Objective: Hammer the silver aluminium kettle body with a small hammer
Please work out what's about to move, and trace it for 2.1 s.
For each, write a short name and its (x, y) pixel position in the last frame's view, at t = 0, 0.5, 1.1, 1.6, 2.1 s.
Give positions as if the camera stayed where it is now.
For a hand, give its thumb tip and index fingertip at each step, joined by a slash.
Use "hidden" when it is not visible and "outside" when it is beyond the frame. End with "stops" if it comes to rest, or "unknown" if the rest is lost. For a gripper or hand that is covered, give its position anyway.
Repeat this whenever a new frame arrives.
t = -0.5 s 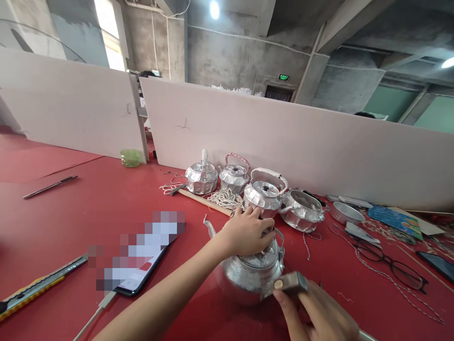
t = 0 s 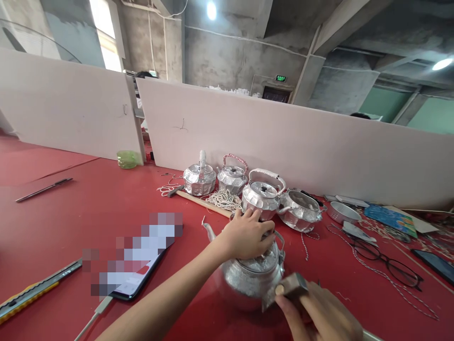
small hammer with wooden handle: hidden (299, 297) (306, 290) (293, 285) (295, 291)
round silver aluminium kettle: (250, 276) (257, 284) stops
left hand: (279, 238)/(272, 234) (285, 245)/(278, 241) stops

